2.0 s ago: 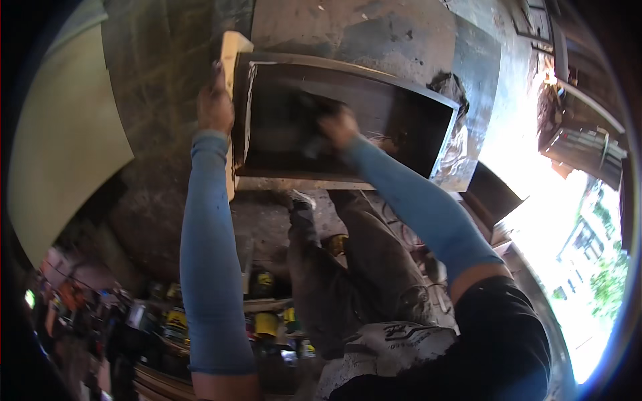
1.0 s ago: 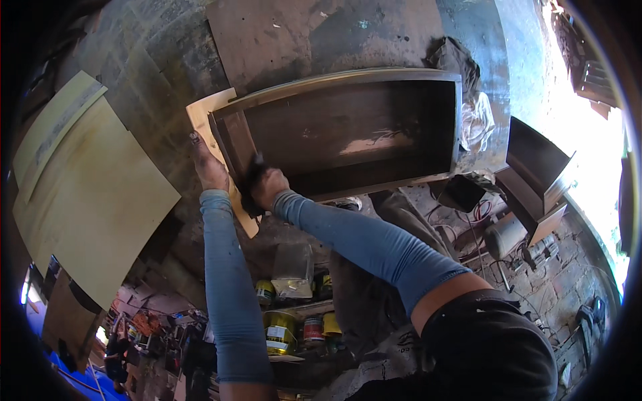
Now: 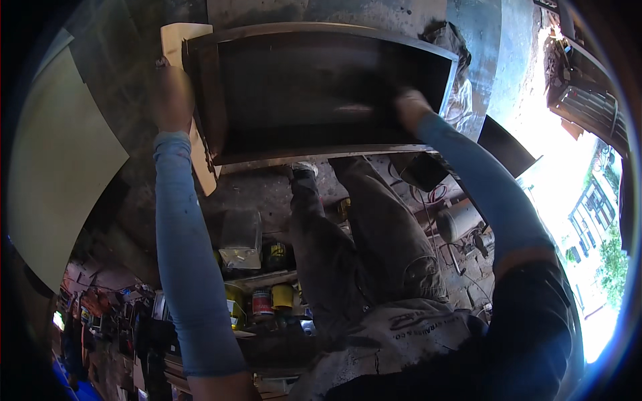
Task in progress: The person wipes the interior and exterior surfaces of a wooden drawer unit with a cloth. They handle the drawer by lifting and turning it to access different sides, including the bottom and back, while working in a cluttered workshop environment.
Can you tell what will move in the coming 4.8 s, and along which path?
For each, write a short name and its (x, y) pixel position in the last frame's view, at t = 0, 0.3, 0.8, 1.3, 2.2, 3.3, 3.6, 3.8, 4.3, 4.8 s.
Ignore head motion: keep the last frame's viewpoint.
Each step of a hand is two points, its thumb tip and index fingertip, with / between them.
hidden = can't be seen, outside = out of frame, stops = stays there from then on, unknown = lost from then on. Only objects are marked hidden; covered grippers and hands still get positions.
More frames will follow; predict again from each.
dark gray wiping cloth: (389, 102) (219, 85) (232, 108) (327, 83) (241, 39) (264, 25) (451, 71) (401, 149) (320, 160) (207, 174)
left hand: (168, 67)/(167, 59) (163, 81)/(154, 65) (163, 69)/(165, 62) (174, 56)/(181, 54) (164, 55)/(180, 50) (154, 57)/(168, 56) (168, 50)/(172, 54) (161, 51)/(161, 52) (165, 48)/(185, 35) (161, 55)/(178, 41)
right hand: (386, 103)/(386, 100) (240, 93)/(242, 94) (263, 96)/(268, 88) (332, 85)/(339, 82) (259, 40)/(254, 40) (266, 59)/(271, 56) (454, 88)/(457, 67) (376, 166)/(388, 145) (312, 165)/(317, 143) (206, 167)/(212, 147)

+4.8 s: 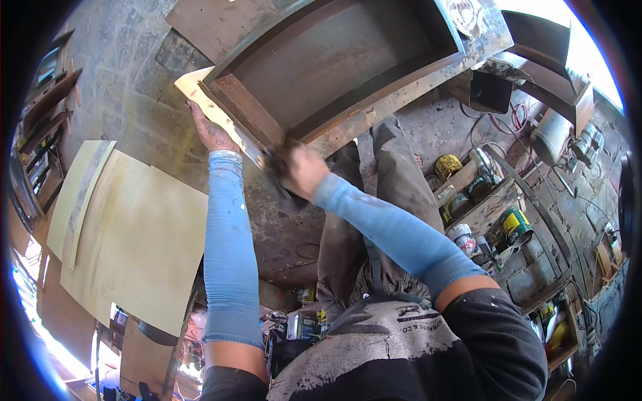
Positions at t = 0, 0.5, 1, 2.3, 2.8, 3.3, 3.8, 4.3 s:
wooden drawer: (326, 65) (333, 60) (324, 69) hidden outside (174, 1) outside outside
dark gray wiping cloth: (281, 175) (200, 89) (319, 181) (503, 51) (95, 16) (65, 132) (102, 78) hidden
left hand: (192, 106)/(201, 92) (198, 102)/(220, 93) (195, 101)/(213, 91) unknown
right hand: (277, 170)/(275, 151) (198, 78)/(205, 70) (321, 183)/(317, 166) (528, 43)/(492, 22) unknown

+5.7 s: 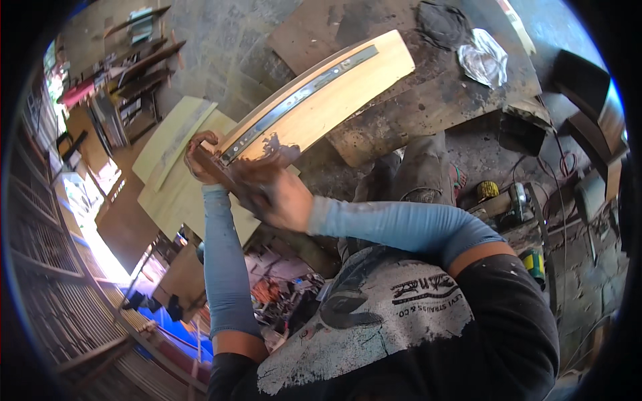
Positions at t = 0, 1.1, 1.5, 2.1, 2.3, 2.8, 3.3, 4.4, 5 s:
wooden drawer: (301, 110) (335, 97) (344, 74) (299, 93) (296, 83) (297, 86) (308, 77) (290, 94) (285, 99)
dark gray wiping cloth: (251, 188) (294, 134) (311, 114) (369, 66) (270, 102) (367, 48) (325, 61) (379, 39) (399, 34)
left hand: (204, 143)/(208, 136) (214, 92)/(209, 83) (222, 73)/(213, 60) (206, 96)/(193, 89) (196, 92)/(192, 90) (223, 107)/(195, 102) (215, 101)/(199, 98) (195, 129)/(186, 115) (170, 103)/(194, 106)
right hand: (250, 193)/(240, 176) (262, 141)/(274, 138) (311, 131)/(300, 112) (355, 71)/(358, 61) (285, 112)/(287, 101) (362, 49)/(371, 44) (324, 71)/(330, 58) (378, 40)/(369, 29) (392, 29)/(388, 21)

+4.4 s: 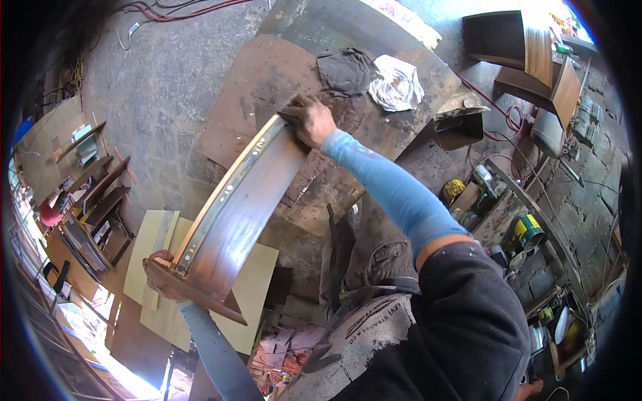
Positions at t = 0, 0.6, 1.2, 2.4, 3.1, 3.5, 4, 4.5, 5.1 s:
wooden drawer: (236, 206) (233, 216) (237, 225) (236, 236) (236, 218) (237, 205) (222, 186) (214, 173) (203, 206)
dark gray wiping cloth: (296, 117) (312, 105) (261, 138) (197, 222) (259, 136) (324, 149) (368, 159) (322, 94) (207, 172)
left hand: (168, 266)/(154, 254) (137, 249)/(158, 244) (146, 256)/(163, 245) (158, 236)/(164, 227) (145, 249)/(162, 242) (132, 252)/(153, 247) (142, 266)/(134, 244) (107, 197)/(121, 197) (124, 241)/(136, 238)
right hand: (296, 119)/(284, 111) (305, 104)/(299, 95) (264, 149)/(259, 146) (203, 231)/(186, 234) (258, 149)/(251, 147) (402, 133)/(407, 132) (373, 140)/(376, 139) (319, 91)/(313, 83) (206, 179)/(195, 174)

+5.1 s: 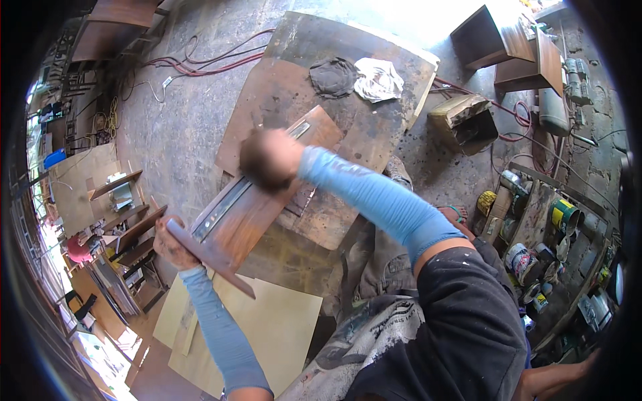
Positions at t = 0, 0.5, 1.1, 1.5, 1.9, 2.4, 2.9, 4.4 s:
wooden drawer: (251, 200) (237, 188) (261, 183) (254, 196) (245, 199) (250, 205) (246, 174) (292, 177)
dark gray wiping cloth: (258, 163) (251, 170) (251, 218) (239, 198) (316, 248) (258, 246) (268, 222) (428, 101)
left hand: (165, 222)/(178, 226) (167, 221)/(163, 222) (168, 208)/(169, 204) (167, 183)/(185, 195) (157, 214)/(173, 219) (167, 239)/(180, 243) (151, 175)/(164, 177) (349, 168)/(291, 144)
right hand: (257, 170)/(246, 165) (256, 182)/(246, 165) (261, 226)/(246, 202) (229, 171)/(236, 165) (311, 227)/(302, 225) (249, 233)/(241, 220) (271, 226)/(255, 211) (424, 86)/(418, 83)

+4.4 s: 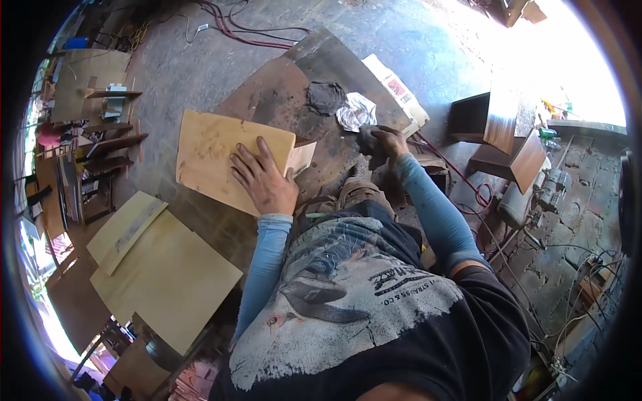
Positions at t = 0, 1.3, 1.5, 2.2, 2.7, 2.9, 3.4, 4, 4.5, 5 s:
wooden drawer: (246, 160) (274, 125) (275, 127) (241, 157) (246, 153) (243, 156) (250, 161) (254, 154) (250, 143) (249, 138)
dark gray wiping cloth: (372, 145) (400, 230) (406, 205) (308, 90) (321, 100) (312, 96) (320, 109) (322, 104) (316, 92) (313, 72)
left hand: (284, 169)/(253, 140) (217, 146)/(213, 138) (216, 146)/(212, 142) (183, 161)/(181, 171) (181, 163)/(178, 172) (182, 166)/(180, 175) (185, 163)/(181, 172) (184, 153)/(182, 165) (188, 151)/(188, 159) (191, 144)/(187, 153)
right hand: (373, 134)/(372, 129) (401, 218)/(409, 212) (404, 199)/(412, 191) (310, 101)/(307, 90) (320, 104)/(319, 96) (317, 103)/(316, 97) (325, 114)/(323, 108) (324, 104)/(322, 96) (323, 99)/(321, 87) (320, 77)/(317, 69)

